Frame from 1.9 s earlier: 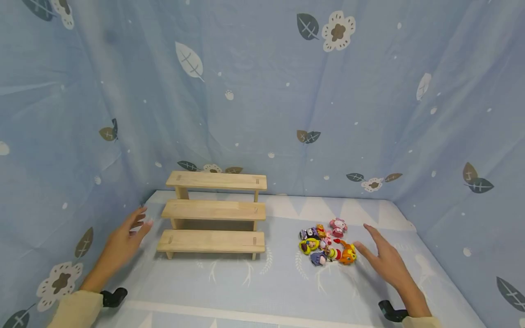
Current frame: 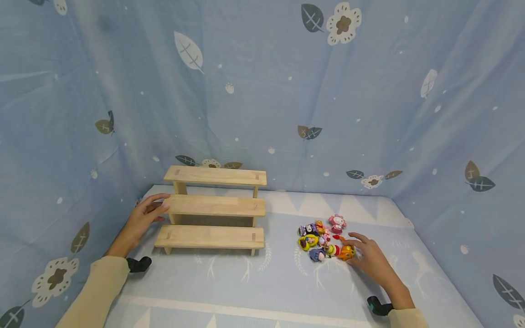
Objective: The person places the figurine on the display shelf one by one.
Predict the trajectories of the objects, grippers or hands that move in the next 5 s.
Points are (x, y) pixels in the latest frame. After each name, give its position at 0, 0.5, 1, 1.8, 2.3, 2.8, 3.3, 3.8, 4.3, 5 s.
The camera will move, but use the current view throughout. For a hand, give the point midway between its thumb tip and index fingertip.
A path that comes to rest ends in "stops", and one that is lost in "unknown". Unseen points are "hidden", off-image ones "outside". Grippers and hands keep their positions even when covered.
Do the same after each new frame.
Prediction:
orange and yellow tiger figurine: (346, 252) (349, 252) (351, 252) (350, 242) (349, 246) (353, 244) (349, 234) (337, 225) (323, 216) (302, 204)
right hand: (342, 254) (345, 254) (346, 254) (344, 244) (343, 247) (347, 244) (344, 234) (333, 226) (318, 217) (297, 204)

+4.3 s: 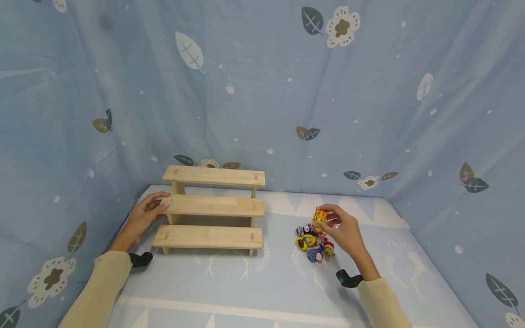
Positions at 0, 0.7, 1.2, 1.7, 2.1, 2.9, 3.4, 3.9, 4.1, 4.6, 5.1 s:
orange and yellow tiger figurine: (321, 216) (300, 204) (282, 199) (268, 193) (256, 187) (225, 175) (204, 170) (194, 166) (192, 165) (188, 167) (188, 167)
right hand: (316, 217) (296, 204) (278, 199) (263, 193) (249, 188) (219, 175) (196, 171) (185, 168) (183, 168) (179, 168) (179, 170)

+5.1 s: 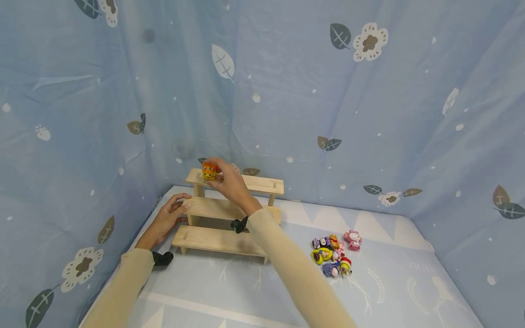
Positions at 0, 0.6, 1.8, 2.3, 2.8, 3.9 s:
right hand: (203, 172) (232, 178) (300, 213) (324, 236) (329, 252) (320, 254)

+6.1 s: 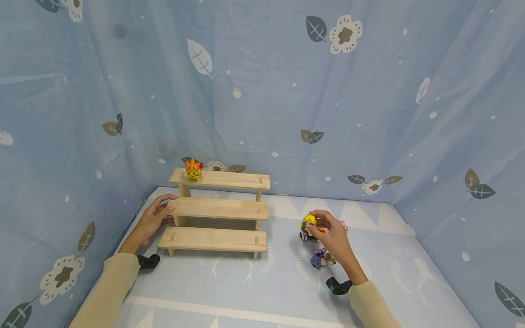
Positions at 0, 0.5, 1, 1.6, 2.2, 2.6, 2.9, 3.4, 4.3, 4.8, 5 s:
yellow and black figurine: (309, 222) (303, 217) (293, 210) (278, 203) (259, 197) (249, 193) (240, 189) (228, 181) (223, 172) stops
right hand: (306, 220) (301, 215) (290, 208) (276, 201) (257, 196) (246, 191) (236, 187) (225, 180) (219, 170) stops

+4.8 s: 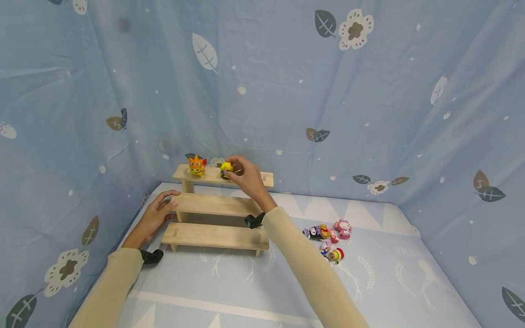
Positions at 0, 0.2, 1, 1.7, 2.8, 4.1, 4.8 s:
right hand: (222, 167) (223, 166) (265, 169) (314, 187) (346, 220) (339, 225) (341, 218)

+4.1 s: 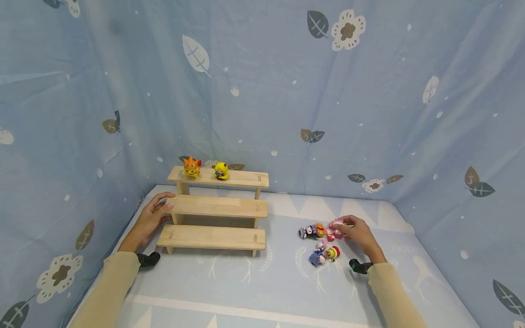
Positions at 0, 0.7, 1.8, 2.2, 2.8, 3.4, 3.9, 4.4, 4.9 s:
pink and white figurine: (337, 226) (340, 218) (329, 209) (320, 204) (309, 200) (294, 194) (281, 187) (269, 183) (256, 176)
right hand: (334, 223) (336, 217) (326, 206) (317, 202) (305, 198) (291, 191) (277, 185) (265, 182) (252, 175)

